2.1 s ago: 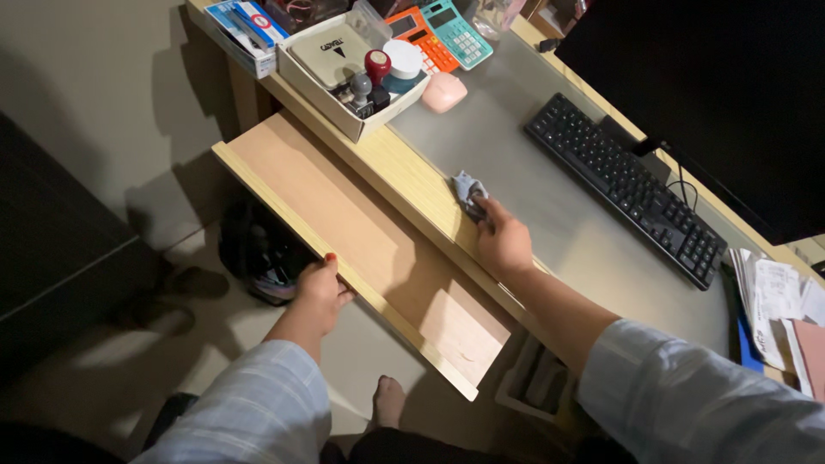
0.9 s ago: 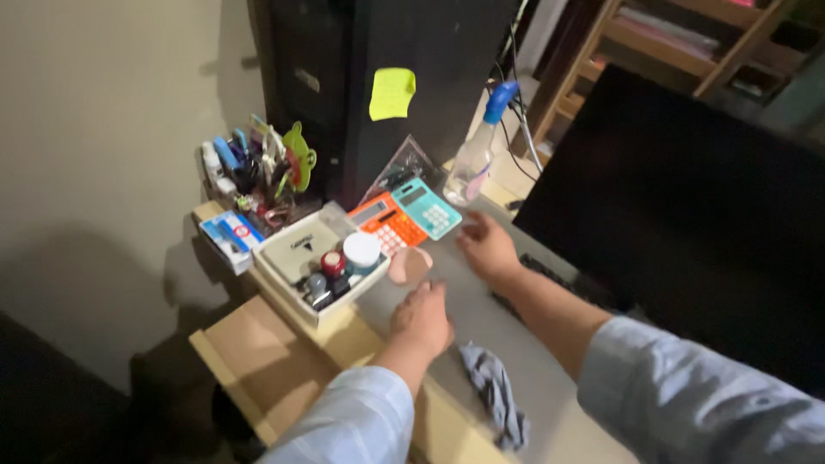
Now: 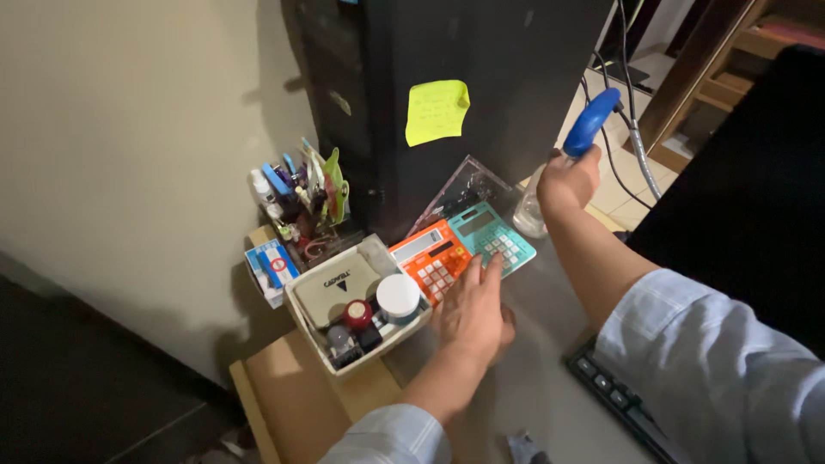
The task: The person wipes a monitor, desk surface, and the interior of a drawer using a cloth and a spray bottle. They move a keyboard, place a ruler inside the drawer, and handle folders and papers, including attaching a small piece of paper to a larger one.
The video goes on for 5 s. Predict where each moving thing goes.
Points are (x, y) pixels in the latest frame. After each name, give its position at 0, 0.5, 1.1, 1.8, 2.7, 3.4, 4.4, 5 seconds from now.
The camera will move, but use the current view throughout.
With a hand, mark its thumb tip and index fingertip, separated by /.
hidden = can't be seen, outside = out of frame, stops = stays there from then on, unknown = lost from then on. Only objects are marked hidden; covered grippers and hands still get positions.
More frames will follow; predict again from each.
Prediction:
grey-blue cloth: (526, 450) (526, 450) (526, 450) (526, 450) (526, 450) (526, 450) outside (350, 453)
clear spray bottle with blue nozzle: (552, 183) (525, 245) outside outside (541, 428) (534, 316) (511, 335) (511, 335)
wooden sliding drawer: (297, 410) (297, 410) (297, 410) (297, 410) (297, 410) (297, 410) outside outside
left hand: (501, 313)/(492, 256) (451, 379)/(449, 336) outside outside outside/(398, 458) (381, 453)/(374, 435) outside/(299, 454) (302, 460)/(300, 439)
right hand: (559, 152)/(581, 146) (509, 144)/(521, 134) outside outside (528, 331)/(557, 305) (528, 266)/(563, 234) outside outside

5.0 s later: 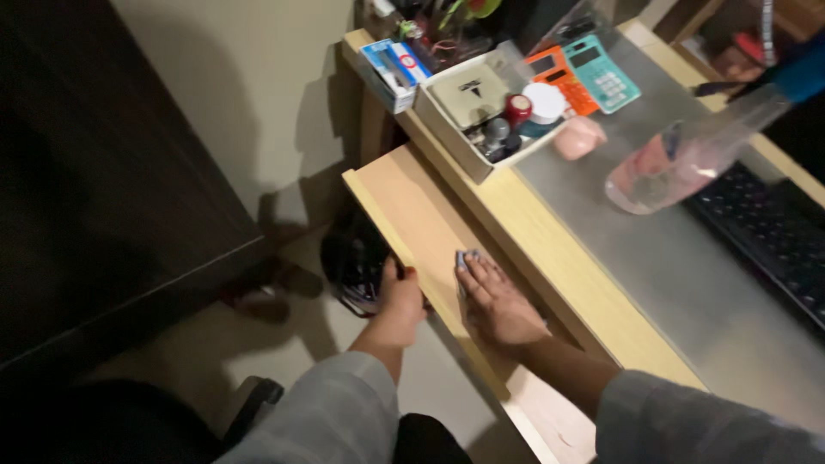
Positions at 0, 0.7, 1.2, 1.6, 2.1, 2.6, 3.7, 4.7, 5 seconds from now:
grey-blue cloth: (467, 263) (452, 274) (382, 159) (383, 184) (401, 149) hidden (568, 383) (540, 358) (534, 352)
wooden sliding drawer: (458, 296) (466, 288) (479, 275) (467, 279) (461, 279) (458, 272) (455, 290) (475, 300) (472, 297)
left hand: (414, 268)/(402, 255) (413, 270)/(391, 251) (430, 260)/(409, 236) (422, 266)/(399, 241) (419, 268)/(396, 239) (424, 265)/(398, 243) (424, 294)/(425, 289) (446, 307)/(441, 293) (442, 307)/(438, 292)
right hand: (471, 309)/(461, 269) (464, 319)/(444, 284) (394, 186)/(379, 166) (406, 218)/(383, 196) (389, 192)/(394, 161) (471, 229)/(493, 243) (553, 445)/(558, 397) (601, 391)/(602, 393) (545, 394)/(538, 356)

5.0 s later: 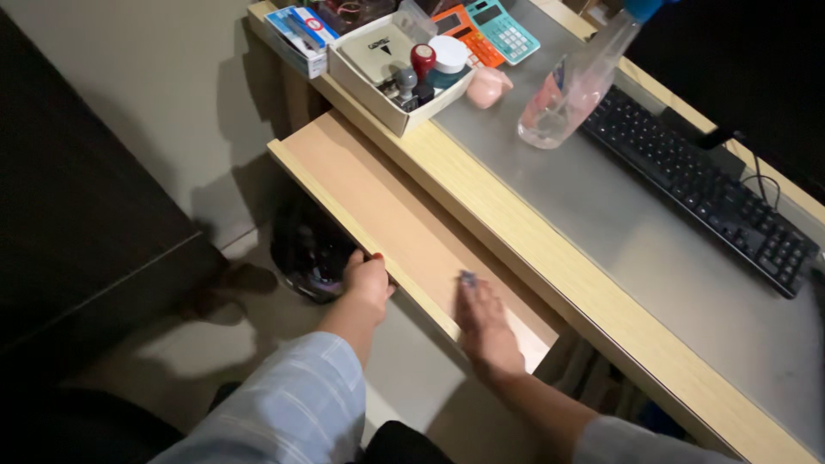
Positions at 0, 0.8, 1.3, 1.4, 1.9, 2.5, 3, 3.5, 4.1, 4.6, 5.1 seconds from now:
grey-blue cloth: (468, 280) (472, 322) (419, 226) (397, 245) (419, 268) (288, 132) (282, 126) (266, 140) (350, 235) (388, 269) (472, 276)
wooden sliding drawer: (410, 242) (415, 245) (413, 243) (410, 243) (423, 244) (423, 231) (407, 217) (408, 209) (409, 228) (413, 233) (414, 240)
left hand: (383, 255)/(379, 244) (351, 237)/(371, 244) (358, 234)/(379, 241) (356, 234)/(377, 241) (352, 226)/(373, 241) (378, 225)/(383, 228) (342, 194)/(355, 196) (288, 174)/(318, 167) (299, 201)/(330, 212) (354, 234)/(379, 241) (411, 277)/(425, 282)
right hand: (480, 314)/(471, 282) (485, 352)/(479, 326) (457, 215)/(444, 211) (444, 233)/(443, 224) (449, 316)/(432, 284) (325, 161)/(312, 146) (334, 154)/(306, 130) (299, 176)/(285, 140) (384, 275)/(357, 246) (418, 311)/(398, 275) (479, 299)/(478, 272)

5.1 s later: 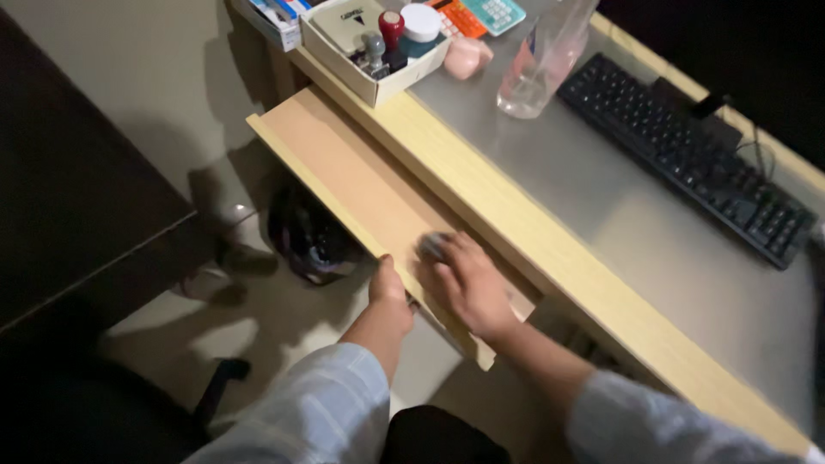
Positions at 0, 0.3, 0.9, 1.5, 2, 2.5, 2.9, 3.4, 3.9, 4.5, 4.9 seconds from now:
grey-blue cloth: (433, 247) (485, 306) (531, 333) (416, 252) (526, 303) (441, 241) (353, 132) (296, 83) (335, 145) (327, 145) (296, 166)
wooden sliding drawer: (391, 219) (388, 218) (387, 224) (390, 225) (386, 221) (385, 220) (378, 213) (372, 202) (367, 192) (371, 198) (374, 210)
left hand: (387, 255)/(402, 261) (384, 251)/(401, 248) (386, 263)/(399, 264) (400, 264)/(407, 273) (396, 265)/(399, 271) (373, 250)/(377, 261) (315, 184)/(274, 178) (304, 169)/(276, 138) (299, 171)/(271, 142) (281, 157)/(288, 153) (234, 149)/(286, 158)
right hand: (445, 272)/(445, 246) (454, 334)/(445, 304) (464, 264)/(451, 239) (413, 292)/(399, 259) (470, 242)/(485, 252) (408, 268)/(414, 237) (352, 156)/(360, 133) (282, 107)/(286, 81) (319, 187)/(313, 160) (312, 183)/(305, 161) (277, 134)/(264, 115)

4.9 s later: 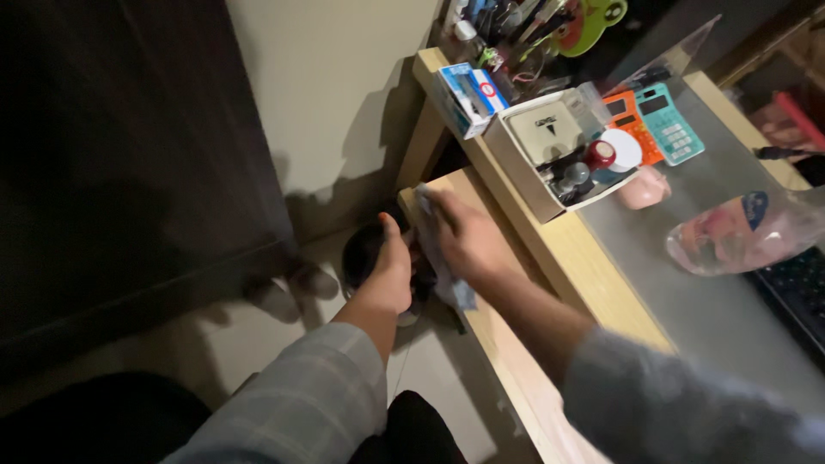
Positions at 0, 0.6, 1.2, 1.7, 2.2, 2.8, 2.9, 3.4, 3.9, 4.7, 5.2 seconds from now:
grey-blue cloth: (441, 251) (455, 293) outside outside outside outside outside outside stops
wooden sliding drawer: (505, 322) (514, 327) (508, 332) (512, 337) (520, 327) (538, 343) stops
left hand: (385, 215)/(422, 230) (413, 261)/(454, 276) (487, 369)/(466, 344) (506, 377)/(482, 346) (499, 344)/(468, 314) (636, 303)/(635, 245) (706, 316)/(724, 259) outside outside outside outside
right hand: (444, 222)/(434, 197) (468, 342)/(463, 296) outside outside outside (698, 444)/(693, 437) (741, 446)/(735, 436) outside outside outside outside

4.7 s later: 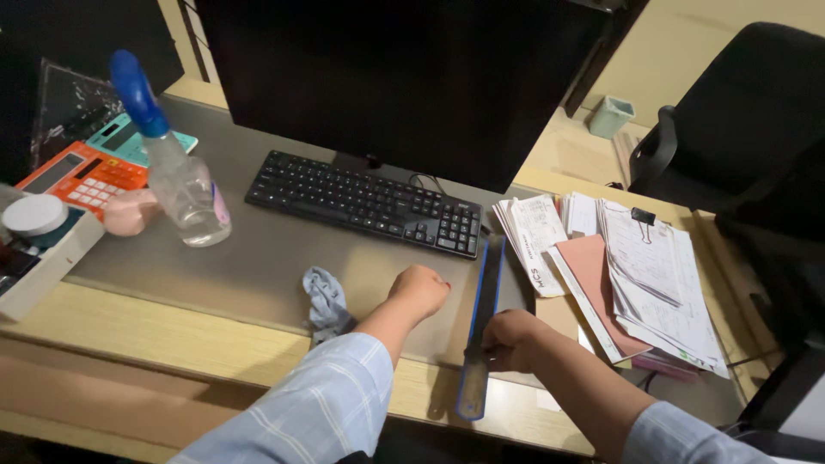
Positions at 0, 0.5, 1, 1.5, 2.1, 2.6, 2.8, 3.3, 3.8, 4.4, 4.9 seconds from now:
ruler in blue sleeve: (481, 327) (375, 309) (154, 370) (112, 375) (79, 371) (81, 369) (76, 366) (58, 383) stops
bare steel ruler: (585, 342) (585, 342) (585, 342) (585, 342) (585, 342) (585, 342) (585, 342) (585, 342) (585, 342) (593, 338) (546, 322)
left hand: (447, 284)/(441, 289) (372, 265)/(367, 258) outside outside (16, 386)/outside (34, 393)/(15, 367) (42, 397)/(31, 363) (60, 335)/(34, 311) (313, 270)/(303, 234) (488, 294)/(485, 264) (478, 311)/(476, 290)
right hand: (485, 339)/(476, 332) (387, 366)/(376, 338) (228, 407)/(236, 409) (197, 398)/(195, 390) (160, 387)/(150, 372) (142, 395)/(135, 385) (140, 393)/(137, 382) (160, 379)/(158, 364) (433, 302)/(434, 296) (577, 359)/(609, 349) (515, 349)/(519, 350)

